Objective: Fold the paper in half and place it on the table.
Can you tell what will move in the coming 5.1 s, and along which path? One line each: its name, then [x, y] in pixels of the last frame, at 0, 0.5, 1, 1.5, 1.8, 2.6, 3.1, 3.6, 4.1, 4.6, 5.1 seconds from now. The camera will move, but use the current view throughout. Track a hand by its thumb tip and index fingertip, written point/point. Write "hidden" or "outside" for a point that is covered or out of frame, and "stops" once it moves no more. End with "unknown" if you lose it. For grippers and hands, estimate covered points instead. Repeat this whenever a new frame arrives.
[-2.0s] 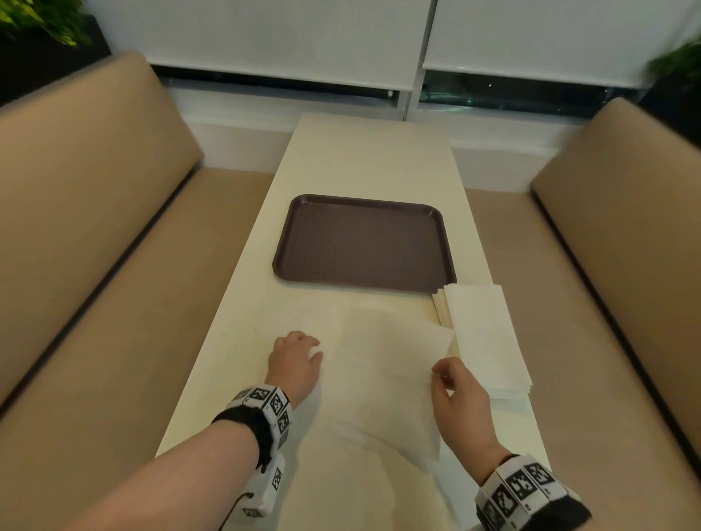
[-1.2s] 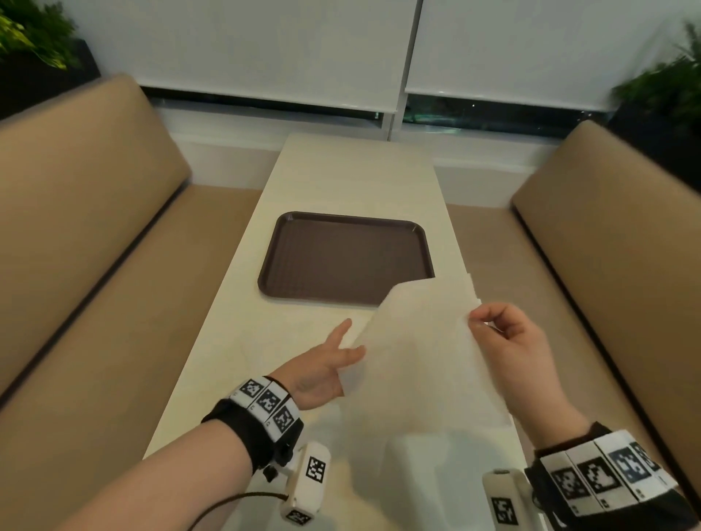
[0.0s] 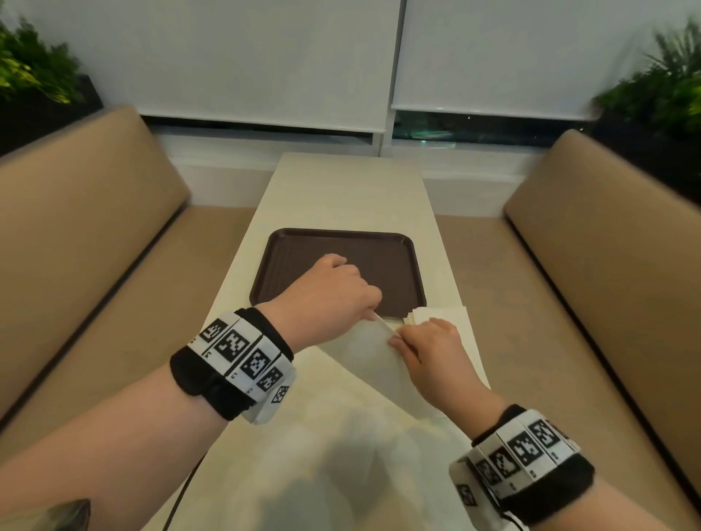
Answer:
white paper sheet: [378, 361] [397, 382] [458, 353] [451, 357] stops
white paper sheet: hidden hidden hidden hidden hidden [344, 411] [335, 430] [341, 413] [408, 375] [429, 354] [430, 357]
left hand: [375, 308]/[364, 307] [409, 329]/[396, 327] [437, 334]/[426, 314] [434, 335]/[415, 317] [429, 322]/[404, 327] [290, 363]/[283, 361] [290, 407]/[292, 387] [340, 389]/[340, 371] [361, 367]/[354, 358] [345, 327]/[357, 300] [352, 316]/[357, 325]
right hand: [393, 335]/[406, 357] [423, 380]/[425, 344] [478, 329]/[481, 339] [463, 339]/[471, 331] [477, 335]/[465, 346] [389, 402]/[389, 390] [369, 407]/[390, 395] [360, 374]/[360, 363] [451, 325]/[446, 319] [501, 355]/[504, 320] [505, 368]/[508, 343]

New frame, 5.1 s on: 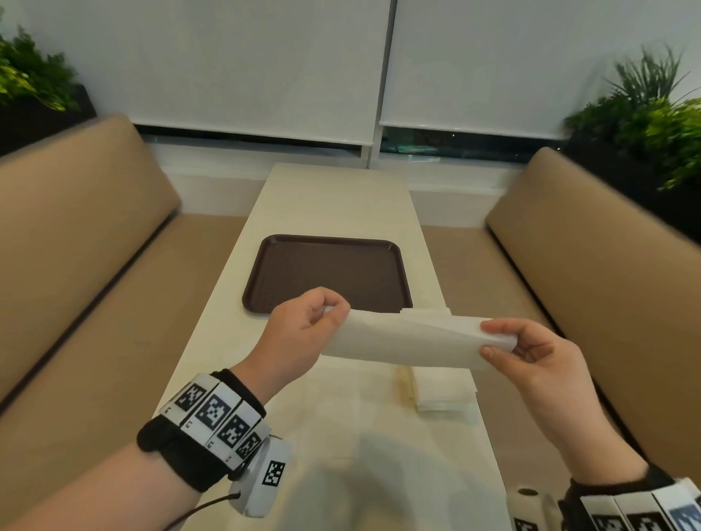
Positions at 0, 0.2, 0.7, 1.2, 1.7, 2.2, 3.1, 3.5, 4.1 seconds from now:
white paper sheet: [414, 338] [416, 355] [413, 375] [434, 363] [438, 337] [448, 323] [450, 337] [443, 343] [453, 336]
left hand: [344, 306]/[349, 314] [348, 308]/[349, 304] [413, 323]/[404, 324] [434, 288]/[432, 290] [412, 322]/[415, 343] [430, 326]/[427, 323] [429, 332]/[426, 336] [423, 340]/[415, 346] [423, 288]/[434, 306]
right hand: [481, 351]/[482, 328] [482, 360]/[487, 339] [412, 366]/[421, 331] [461, 355]/[466, 368] [464, 347]/[467, 352] [464, 336]/[467, 335] [470, 324]/[471, 334] [461, 328]/[465, 338] [472, 318]/[471, 308]

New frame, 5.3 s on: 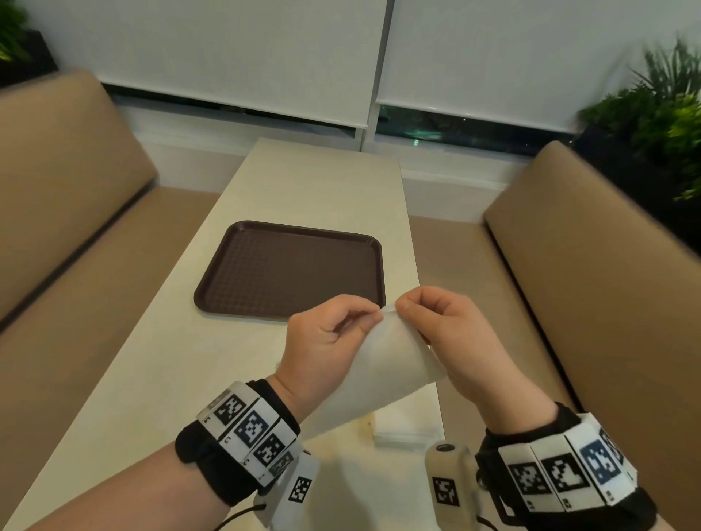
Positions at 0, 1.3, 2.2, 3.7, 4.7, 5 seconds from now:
white paper sheet: [378, 370] [371, 382] [387, 370] [404, 376] stops
left hand: [376, 315]/[382, 314] [380, 314]/[379, 295] [371, 310]/[358, 275] [350, 319]/[338, 310] [243, 430]/[230, 428] [246, 398]/[222, 422]
right hand: [395, 305]/[396, 321] [416, 339]/[425, 344] [416, 338]/[411, 354] [420, 348]/[437, 325] [281, 413]/[298, 416] [284, 398]/[291, 411]

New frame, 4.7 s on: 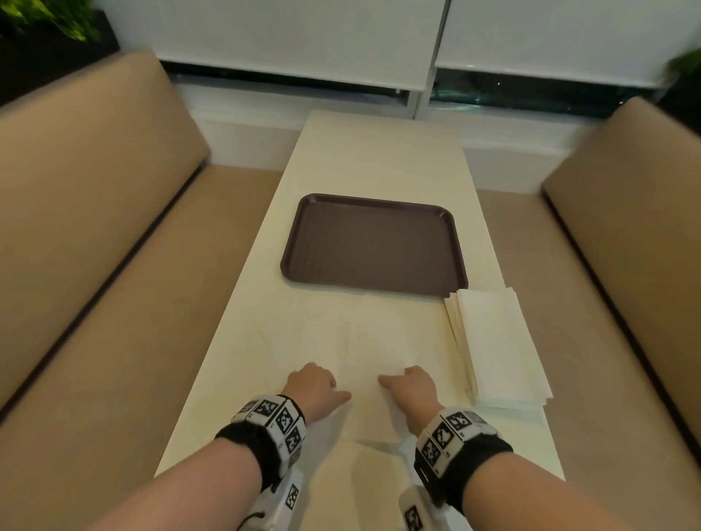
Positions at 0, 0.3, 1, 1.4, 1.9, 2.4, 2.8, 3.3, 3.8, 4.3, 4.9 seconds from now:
white paper sheet: [370, 389] [370, 380] [470, 335] [484, 345] [511, 346] [503, 344] [504, 345] [504, 345] [504, 345] [504, 345] hidden
white paper sheet: hidden hidden hidden hidden hidden hidden hidden [369, 368] [365, 358] [365, 375] [433, 331]
left hand: [349, 390]/[332, 389] [350, 361]/[325, 383] [438, 308]/[444, 303] [457, 306]/[450, 284] [480, 323]/[472, 302] [476, 332]/[467, 316] [416, 277]/[408, 276] [322, 364]/[306, 339] [320, 365]/[302, 347] [320, 364]/[302, 349] [321, 350]/[303, 351]
right hand: [383, 377]/[398, 380] [390, 362]/[402, 374] [487, 331]/[479, 330] [503, 343]/[501, 336] [530, 336]/[531, 330] [514, 346]/[524, 323] [537, 329]/[550, 308] [410, 388]/[436, 364] [388, 382]/[404, 374] [413, 351]/[421, 341] [473, 309]/[466, 302]

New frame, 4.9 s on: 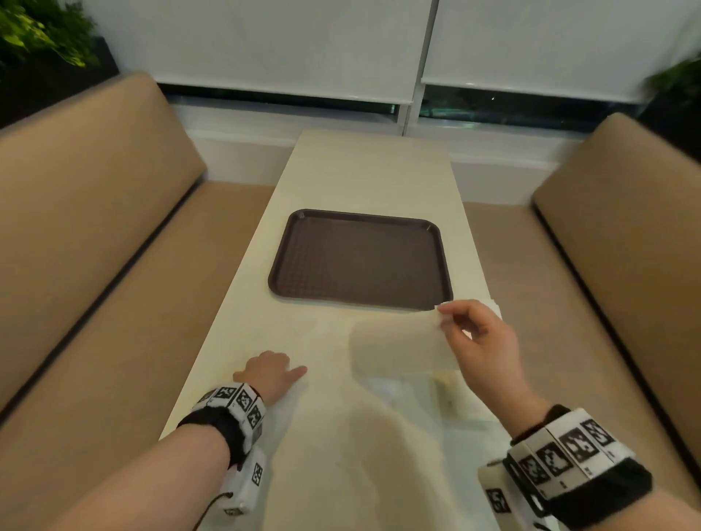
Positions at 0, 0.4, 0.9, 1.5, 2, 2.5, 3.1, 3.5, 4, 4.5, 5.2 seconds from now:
white paper sheet: [403, 345] [501, 367] [547, 397] [530, 380] [498, 347] [489, 352] stops
white paper sheet: hidden hidden hidden hidden hidden hidden hidden [362, 372] [362, 372] [350, 400] [404, 384]
left hand: [304, 364]/[287, 366] [480, 343]/[491, 306] [562, 370]/[524, 373] [529, 343]/[513, 343] [468, 321]/[456, 301] [468, 337]/[446, 302] [307, 334]/[295, 324] [303, 357]/[281, 329] [306, 367]/[306, 357] [308, 365]/[305, 360] [325, 349]/[313, 337]
right hand: [445, 322]/[437, 315] [528, 323]/[539, 317] [546, 386]/[548, 353] [534, 358]/[534, 369] [511, 331]/[519, 346] [496, 347]/[510, 348] [541, 331]/[550, 339] [500, 392]/[507, 402] [389, 393]/[413, 384] [406, 380]/[400, 386] [431, 375]/[446, 394]

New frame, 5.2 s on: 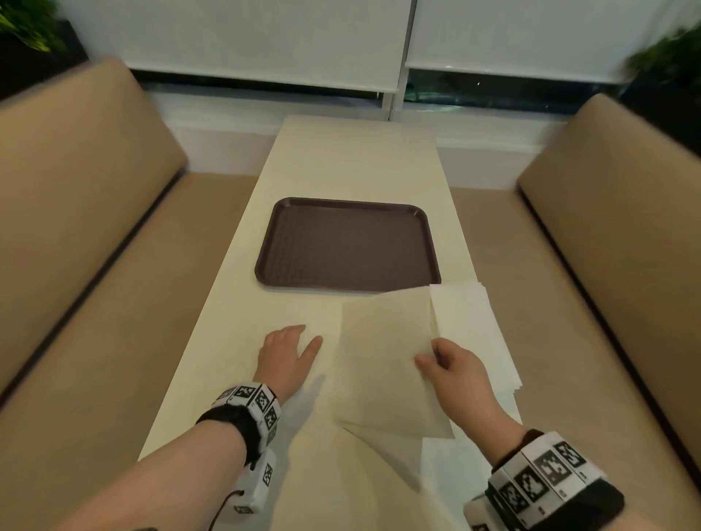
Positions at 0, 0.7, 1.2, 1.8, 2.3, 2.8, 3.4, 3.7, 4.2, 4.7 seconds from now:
white paper sheet: [389, 361] [365, 376] [374, 362] [417, 310] [513, 296] [562, 319] [532, 333] [498, 325] [474, 335] [476, 336]
left hand: [315, 336]/[303, 324] [308, 332]/[300, 337] [299, 347]/[295, 336] [348, 311]/[338, 266] [395, 295]/[401, 253] [444, 269]/[448, 271] [479, 311]/[447, 270] [475, 297]/[443, 280] [456, 320]/[437, 285] [347, 316]/[339, 306]
right hand: [420, 356]/[435, 374] [424, 353]/[423, 377] [433, 330]/[429, 344] [479, 290]/[488, 263] [564, 294]/[585, 281] [601, 303]/[602, 299] [528, 300]/[529, 318] [493, 291]/[493, 305] [482, 315]/[487, 313] [515, 304]/[524, 297]

